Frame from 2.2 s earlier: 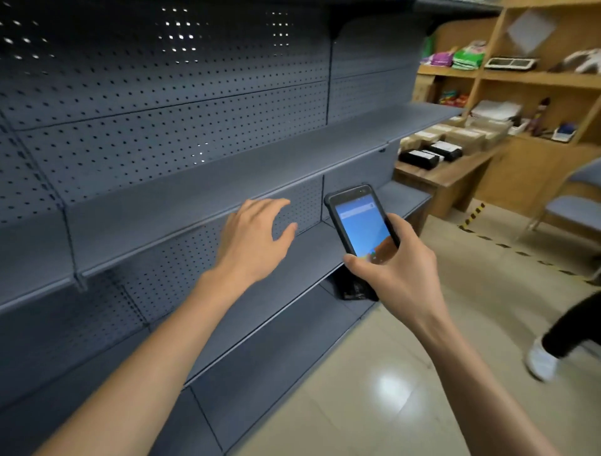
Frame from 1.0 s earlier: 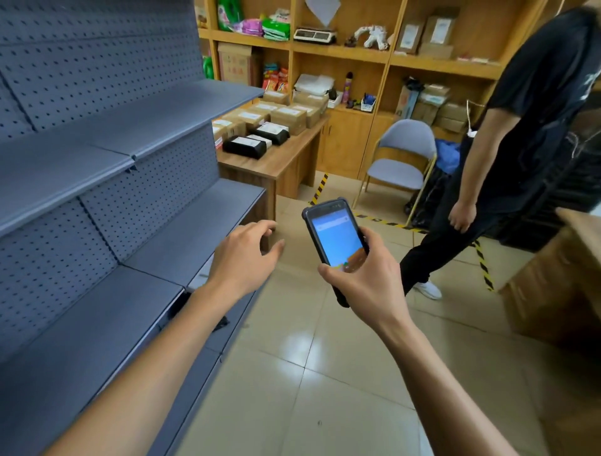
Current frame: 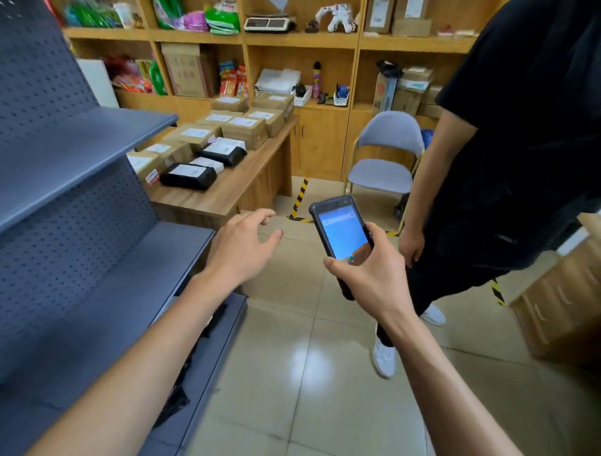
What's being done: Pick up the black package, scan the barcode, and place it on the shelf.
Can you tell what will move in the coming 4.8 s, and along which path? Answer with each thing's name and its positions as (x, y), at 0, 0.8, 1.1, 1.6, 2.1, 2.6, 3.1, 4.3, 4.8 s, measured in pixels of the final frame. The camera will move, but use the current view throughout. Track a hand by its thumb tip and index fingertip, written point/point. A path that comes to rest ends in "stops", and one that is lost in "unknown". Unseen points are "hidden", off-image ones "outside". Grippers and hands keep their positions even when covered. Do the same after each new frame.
black handheld barcode scanner: (342, 233) (300, 153) (286, 136) (276, 122) (248, 122) (224, 131) (222, 146) (229, 150) (230, 145)
left hand: (278, 228)/(273, 211) (264, 155)/(259, 148) (251, 149)/(246, 143) (244, 133)/(237, 130) (225, 137)/(217, 136) (202, 154)/(192, 157) (198, 174)/(189, 188) (206, 172)/(194, 190) (211, 172)/(197, 179)
right hand: (327, 258)/(356, 226) (293, 170)/(304, 150) (279, 150)/(290, 133) (272, 131)/(280, 119) (249, 131)/(252, 123) (227, 137)/(228, 130) (225, 149)/(223, 145) (232, 150)/(230, 151) (233, 143)/(228, 144)

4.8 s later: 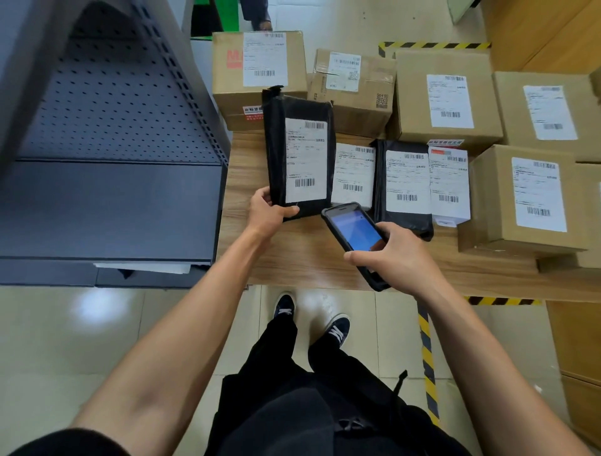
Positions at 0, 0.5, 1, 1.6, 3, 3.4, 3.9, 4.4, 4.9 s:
black handheld barcode scanner: (355, 235) (344, 239) (358, 240) (406, 213) outside outside outside outside outside
black plastic package with white label: (300, 156) (283, 151) (279, 153) (286, 150) outside outside outside hidden hidden
left hand: (296, 212)/(276, 191) (290, 209)/(262, 189) (289, 213)/(274, 197) (280, 216)/(268, 191) outside outside outside outside outside
right hand: (344, 253)/(372, 222) (335, 262)/(360, 237) (351, 264)/(370, 249) (388, 243)/(411, 215) outside outside outside outside outside

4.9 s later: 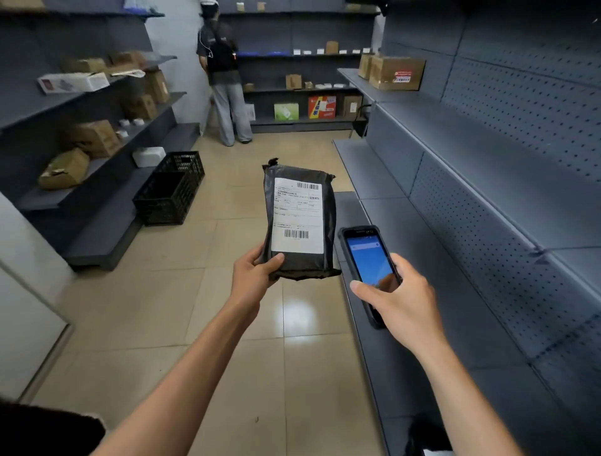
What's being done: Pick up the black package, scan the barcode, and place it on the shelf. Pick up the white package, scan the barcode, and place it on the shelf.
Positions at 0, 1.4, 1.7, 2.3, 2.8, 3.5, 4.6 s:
black handheld barcode scanner: (369, 263) (329, 115) (349, 96) (380, 86) (389, 88) (396, 88) (392, 92)
black plastic package with white label: (299, 220) (300, 109) (323, 91) (368, 82) (390, 82) (392, 75) (391, 73)
left hand: (281, 258)/(282, 242) (289, 128)/(292, 124) (310, 105)/(313, 103) (355, 83)/(358, 86) (383, 78)/(382, 82) (390, 89)/(397, 83) (395, 88)/(405, 81)
right hand: (354, 283)/(368, 259) (320, 124)/(330, 123) (340, 106)/(348, 93) (369, 91)/(381, 93) (377, 90)/(399, 87) (385, 90)/(400, 90) (382, 97)/(392, 97)

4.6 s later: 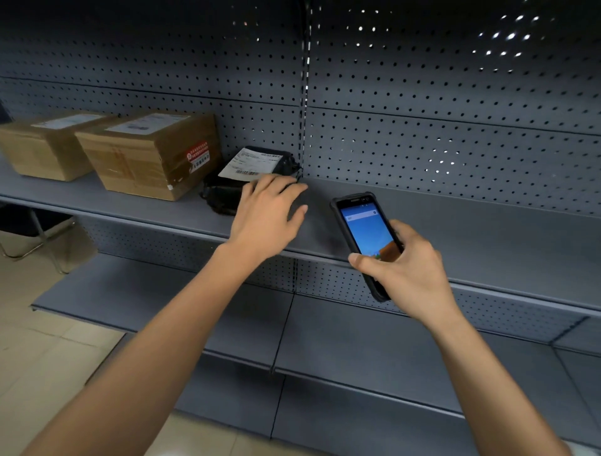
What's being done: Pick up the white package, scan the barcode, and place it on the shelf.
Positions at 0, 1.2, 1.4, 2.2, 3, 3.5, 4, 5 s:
black handheld barcode scanner: (370, 234) hidden hidden hidden hidden hidden hidden outside
left hand: (301, 206)/(300, 184) outside outside outside unknown

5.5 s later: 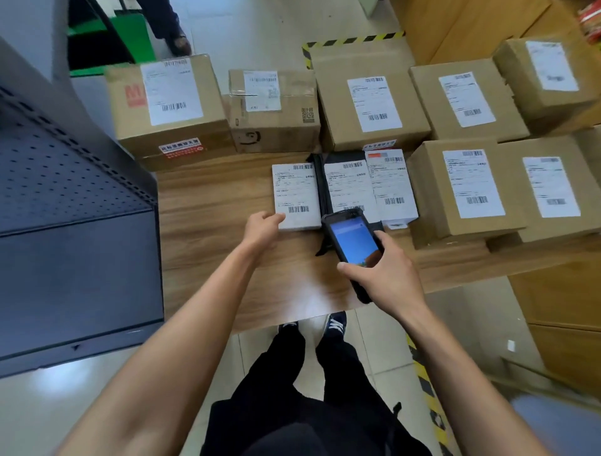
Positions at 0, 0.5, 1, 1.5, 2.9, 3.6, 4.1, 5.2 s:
black handheld barcode scanner: (354, 243) (361, 237) (364, 237) (342, 237) (347, 199) (164, 443) hidden hidden
small flat white package: (296, 196) (296, 196) (294, 195) (263, 176) (222, 180) (9, 451) hidden hidden
left hand: (282, 216)/(282, 218) (288, 211)/(283, 212) (294, 221)/(282, 214) (269, 212)/(250, 199) (231, 234)/(189, 212) outside unknown
right hand: (340, 262)/(375, 226) (349, 257)/(371, 230) (356, 259)/(373, 240) (340, 261)/(355, 239) (345, 239)/(350, 171) outside/(150, 384) unknown

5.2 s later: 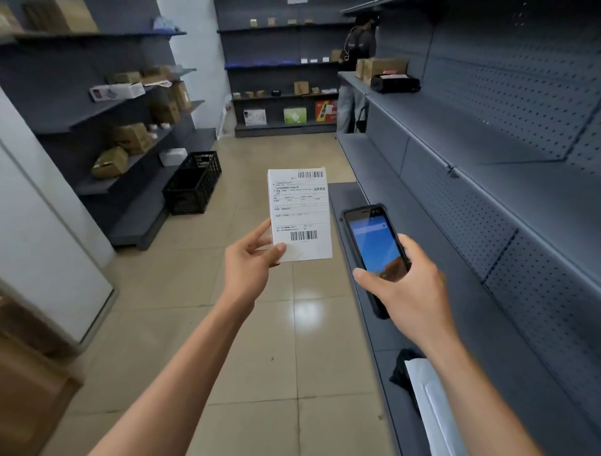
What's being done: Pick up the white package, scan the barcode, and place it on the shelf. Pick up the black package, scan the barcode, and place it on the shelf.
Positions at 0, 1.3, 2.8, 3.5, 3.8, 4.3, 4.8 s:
black handheld barcode scanner: (376, 247) (334, 128) (361, 86) (392, 82) (392, 78) (397, 85) (398, 87)
small flat white package: (300, 213) (304, 122) (354, 84) (393, 89) (396, 90) (393, 84) (406, 88)
left hand: (281, 248)/(275, 217) (294, 138)/(291, 125) (342, 92)/(345, 86) (385, 85)/(387, 85) (389, 87)/(392, 88) (390, 91)/(385, 93) (400, 93)/(408, 90)
right hand: (356, 271)/(384, 245) (324, 138)/(336, 133) (351, 93)/(363, 88) (381, 87)/(399, 81) (384, 85)/(392, 80) (388, 89)/(402, 85) (388, 91)/(404, 87)

